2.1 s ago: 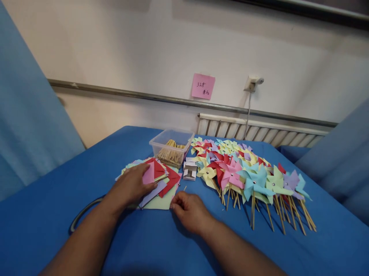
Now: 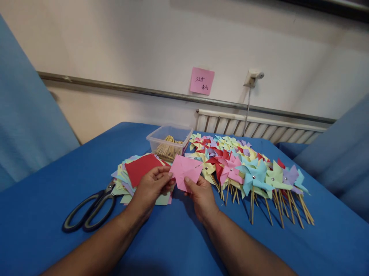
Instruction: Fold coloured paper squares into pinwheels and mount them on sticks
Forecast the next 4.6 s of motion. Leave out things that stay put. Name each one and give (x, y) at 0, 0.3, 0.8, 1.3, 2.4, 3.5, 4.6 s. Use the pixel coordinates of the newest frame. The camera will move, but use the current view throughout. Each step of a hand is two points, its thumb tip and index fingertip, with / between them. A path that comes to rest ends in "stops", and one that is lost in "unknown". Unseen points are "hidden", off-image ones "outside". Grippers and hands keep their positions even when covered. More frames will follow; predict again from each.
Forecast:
pink paper square being folded into a pinwheel: (186, 172) (192, 171) (186, 173) (180, 172) (188, 176) (178, 171) (177, 173)
left hand: (175, 173)/(171, 171) (185, 183)/(179, 178) (180, 181)/(177, 175) (170, 176)/(170, 173) (176, 173)/(182, 181) (176, 174)/(179, 184) (176, 173)/(176, 183)
right hand: (185, 177)/(183, 175) (188, 176)/(189, 169) (185, 177)/(182, 173) (196, 177)/(199, 175) (183, 182)/(182, 182) (172, 192)/(172, 192) (171, 193)/(169, 195)

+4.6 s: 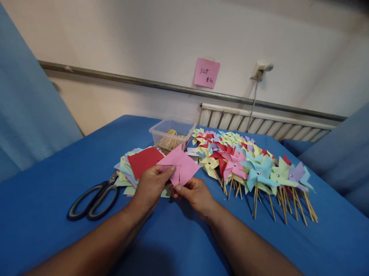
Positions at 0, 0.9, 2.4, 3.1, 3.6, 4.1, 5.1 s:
pink paper square being folded into a pinwheel: (179, 166) (171, 164) (174, 169) (174, 170) (176, 169) stops
left hand: (179, 166)/(178, 176) (173, 163)/(172, 164) (177, 170)/(178, 164) (181, 173)/(183, 165) (185, 177)/(186, 165) (184, 175)/(185, 168) (185, 176)/(184, 168)
right hand: (173, 185)/(172, 188) (181, 183)/(182, 174) (181, 183)/(176, 181) (184, 180)/(184, 185) stops

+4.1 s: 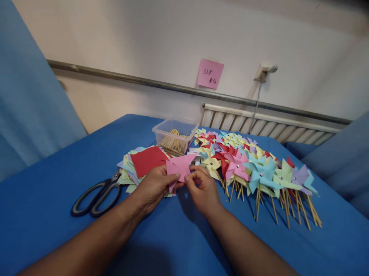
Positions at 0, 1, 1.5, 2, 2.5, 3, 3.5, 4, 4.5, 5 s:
pink paper square being folded into a pinwheel: (180, 168) (180, 167) (183, 172) (185, 184) (194, 169) (189, 175) (175, 165) (181, 169) stops
left hand: (187, 175)/(187, 168) (188, 175)/(187, 168) (186, 175)/(185, 170) (188, 185)/(185, 178) (187, 171)/(186, 171) (189, 174)/(189, 174) (175, 166)/(175, 162) (183, 172)/(182, 175) (185, 173)/(181, 178) (185, 174)/(180, 178)
right hand: (188, 177)/(187, 183) (186, 177)/(186, 184) (191, 173)/(195, 166) (181, 182)/(183, 178) (196, 167)/(195, 162) (189, 172)/(187, 167) (185, 186)/(180, 171) (187, 177)/(186, 182) stops

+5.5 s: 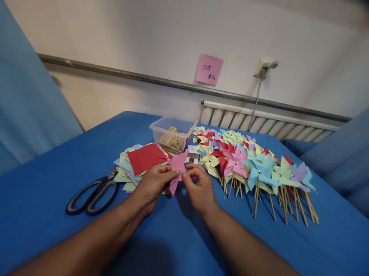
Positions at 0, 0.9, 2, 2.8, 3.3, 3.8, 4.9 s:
pink paper square being folded into a pinwheel: (178, 167) (183, 179) (202, 160) (193, 166) (180, 158) (186, 162) (187, 164)
left hand: (182, 171)/(179, 175) (183, 180)/(179, 180) (201, 161)/(198, 161) (195, 164)/(193, 165) (179, 157)/(179, 156) (189, 162)/(186, 164) (194, 164)/(191, 164)
right hand: (184, 173)/(185, 181) (181, 177)/(186, 168) (202, 156)/(208, 153) (194, 162)/(198, 156) (191, 174)/(183, 163) (191, 167)/(191, 171) (195, 166)/(195, 170)

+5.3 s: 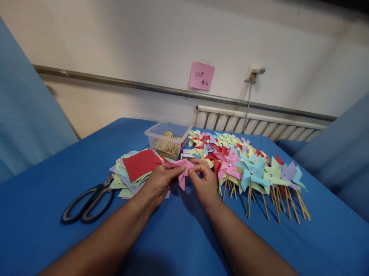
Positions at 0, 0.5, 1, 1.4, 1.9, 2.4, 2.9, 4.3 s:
pink paper square being folded into a pinwheel: (183, 169) (183, 170) (183, 186) (187, 171) (190, 169) (182, 167) (173, 161) (182, 167)
left hand: (188, 168)/(187, 167) (187, 170)/(188, 170) (186, 187)/(185, 187) (189, 171)/(187, 172) (191, 172)/(191, 170) (184, 168)/(182, 168) (174, 163)/(174, 159) (187, 170)/(184, 174)
right hand: (191, 170)/(191, 175) (202, 158)/(192, 163) (184, 182)/(185, 170) (189, 168)/(194, 162) (192, 167)/(198, 163) (196, 163)/(201, 161) (184, 179)/(179, 170) (184, 173)/(186, 177)

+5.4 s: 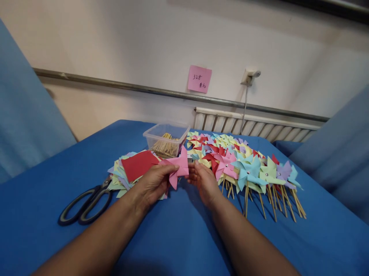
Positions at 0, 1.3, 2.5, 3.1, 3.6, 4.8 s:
left hand: (181, 169)/(179, 166) (180, 168)/(180, 169) (180, 167)/(176, 169) (180, 167)/(171, 171) (180, 167)/(176, 172) (178, 164)/(172, 170)
right hand: (195, 161)/(188, 167) (188, 169)/(188, 173) (185, 173)/(186, 165) (181, 174)/(181, 175) (182, 171)/(186, 171) (198, 160)/(193, 164)

